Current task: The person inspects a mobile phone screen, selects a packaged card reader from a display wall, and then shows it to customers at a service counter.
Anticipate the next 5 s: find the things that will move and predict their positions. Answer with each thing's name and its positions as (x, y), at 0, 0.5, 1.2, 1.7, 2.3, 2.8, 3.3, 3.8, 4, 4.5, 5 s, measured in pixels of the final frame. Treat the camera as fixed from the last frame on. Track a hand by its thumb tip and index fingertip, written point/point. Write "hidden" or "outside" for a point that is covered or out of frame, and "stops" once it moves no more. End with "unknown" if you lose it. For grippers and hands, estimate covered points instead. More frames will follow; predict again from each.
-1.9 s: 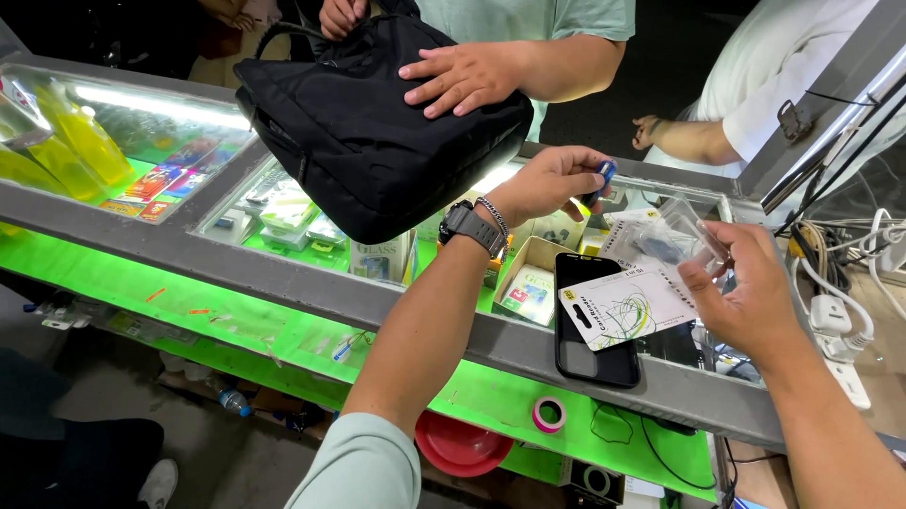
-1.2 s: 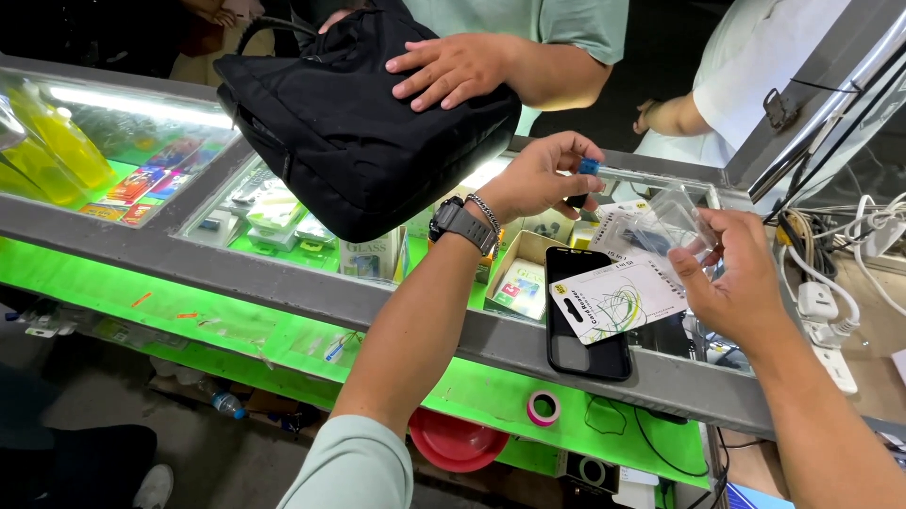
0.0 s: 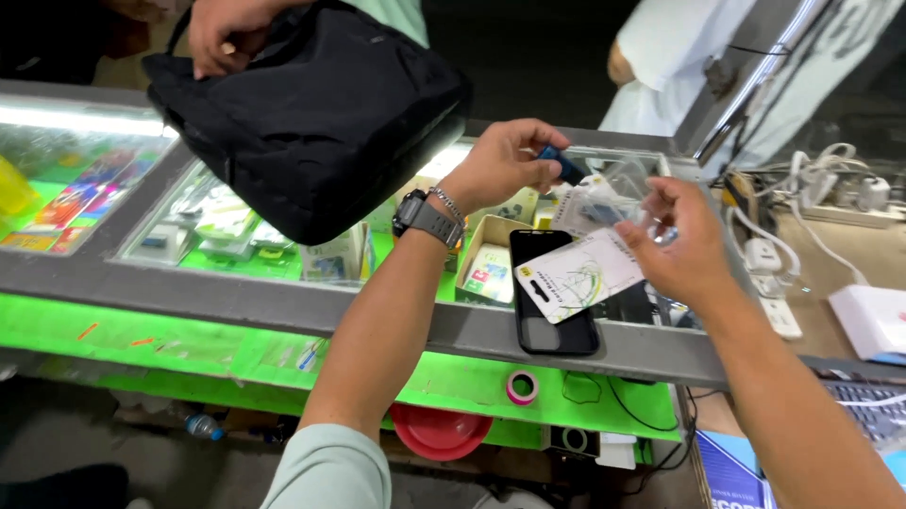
small blue card reader: (562, 164) (584, 181) (550, 142) (541, 140) (531, 111) (554, 169) (549, 155) (548, 168) (548, 174) (554, 167) (565, 169)
clear plastic blister: (633, 198) (589, 175) (551, 142) (546, 139) (538, 104) (557, 163) (554, 153) (553, 164) (553, 169) (556, 163) (567, 160)
white card reader backing card: (580, 274) (580, 274) (580, 274) (587, 250) (608, 182) (614, 175) (617, 174) (610, 178) (601, 183) stops
left hand: (556, 169)/(564, 149) (570, 171)/(584, 158) (545, 150)/(545, 129) (539, 143)/(537, 124) (538, 126)/(527, 106) (551, 172)/(554, 150) (549, 161)/(549, 136) (544, 174)/(548, 153) (546, 179)/(548, 160) (550, 169)/(541, 144) (559, 159)/(549, 149)
right hand: (620, 225)/(652, 183) (579, 213)/(602, 154) (594, 298)/(578, 211) (603, 296)/(595, 210) (611, 232)/(652, 157) (614, 222)/(659, 155) (616, 219)/(663, 154) (612, 223)/(655, 155) (609, 225)/(645, 159) (597, 234)/(638, 162) (594, 230)/(644, 160)

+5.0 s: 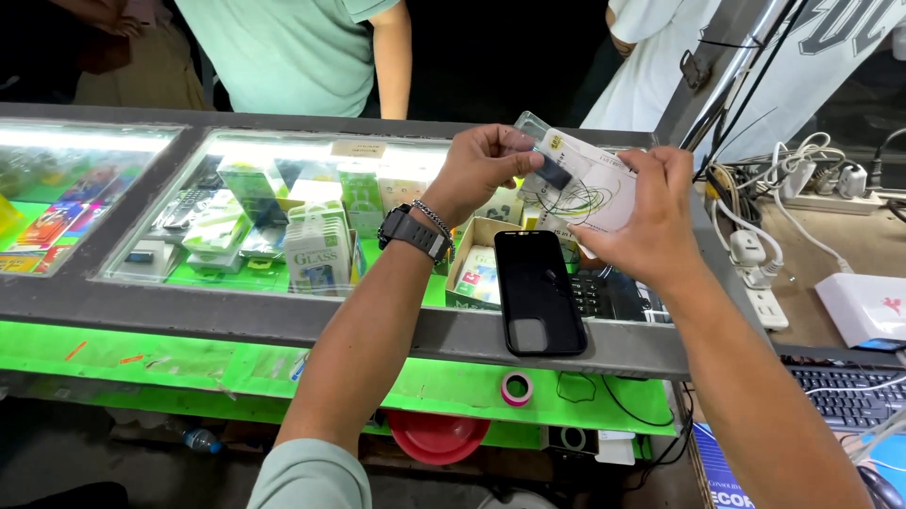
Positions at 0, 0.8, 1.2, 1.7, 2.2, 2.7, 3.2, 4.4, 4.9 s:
small blue card reader: (548, 170) (545, 161) (559, 162) (557, 162) (596, 191) (607, 177) (607, 183) (563, 202) (552, 194)
clear plastic blister: (549, 161) (546, 149) (561, 156) (559, 156) (598, 182) (610, 167) (606, 176) (564, 195) (555, 189)
white card reader backing card: (583, 184) (583, 175) (590, 172) (588, 171) (586, 169) (592, 162) (591, 174) (551, 190) (547, 183)
left hand: (541, 160)/(531, 150) (549, 146)/(540, 137) (558, 160)/(545, 130) (563, 161)/(546, 138) (595, 197)/(582, 174) (639, 244)/(620, 243) (572, 155)/(534, 117) (542, 170)/(539, 167) (525, 165)/(524, 153)
right hand: (579, 229)/(625, 158) (575, 224)/(626, 154) (580, 222)/(632, 151) (581, 219)/(629, 149) (591, 197)/(626, 151) (613, 189)/(645, 147) (572, 216)/(640, 149) (561, 213)/(572, 188) (567, 217)/(600, 165)

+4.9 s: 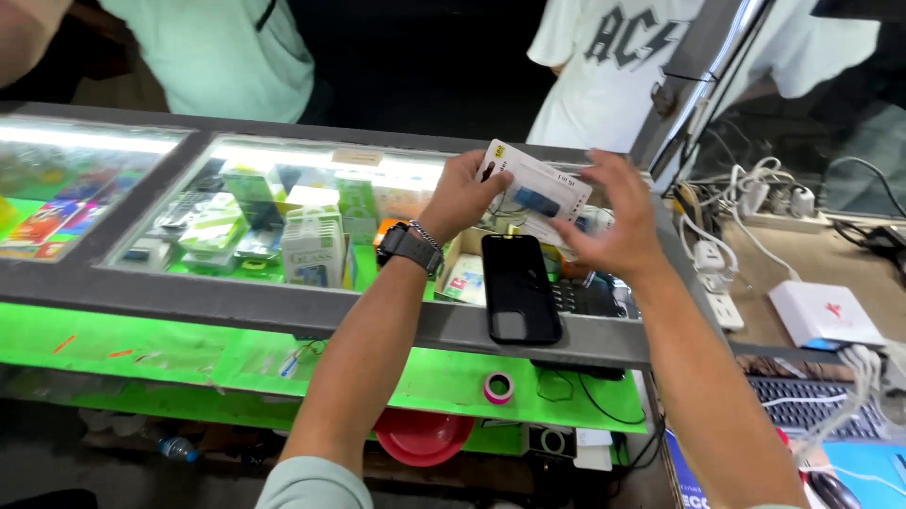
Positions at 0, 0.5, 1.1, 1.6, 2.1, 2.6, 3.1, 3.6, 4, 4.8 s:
small blue card reader: (537, 201) (605, 205) (614, 193) hidden hidden hidden hidden hidden hidden hidden
clear plastic blister: (539, 197) (601, 204) (606, 187) hidden hidden hidden hidden hidden hidden hidden
white card reader backing card: (532, 191) (587, 203) (590, 179) (579, 181) (495, 144) (503, 169) (501, 164) hidden hidden hidden
bunch of packaged card readers: (546, 230) (546, 230) (546, 230) (567, 209) (554, 208) (558, 204) (544, 212) (544, 410) outside outside
left hand: (513, 173)/(512, 163) (511, 171)/(504, 167) (515, 192)/(515, 171) (549, 219)/(560, 145) (514, 159)/(506, 139) (521, 166)/(511, 149) (518, 185)/(533, 156) (522, 390)/(527, 328) outside/(557, 481) outside
right hand: (549, 220)/(578, 174) (594, 224)/(601, 201) (576, 212)/(608, 187) (587, 176)/(570, 180) (564, 240)/(578, 194) (580, 240)/(581, 179) (566, 221)/(599, 139) (513, 398)/(532, 294) outside/(553, 456) outside

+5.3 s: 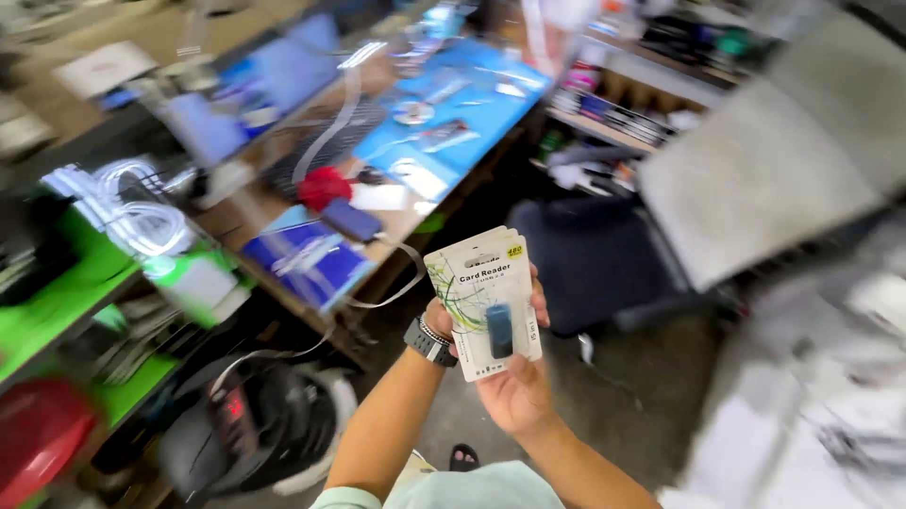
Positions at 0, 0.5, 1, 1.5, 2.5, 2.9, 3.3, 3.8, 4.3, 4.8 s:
bunch of packaged card readers: (486, 301) (673, 237) (829, 229) outside outside outside outside outside outside outside
left hand: (449, 323)/(533, 271) (657, 239)/(732, 217) (816, 217)/outside outside outside outside outside outside outside outside
right hand: (508, 353)/(506, 286) (681, 276)/(689, 244) (823, 260)/(842, 247) outside outside outside outside outside outside outside

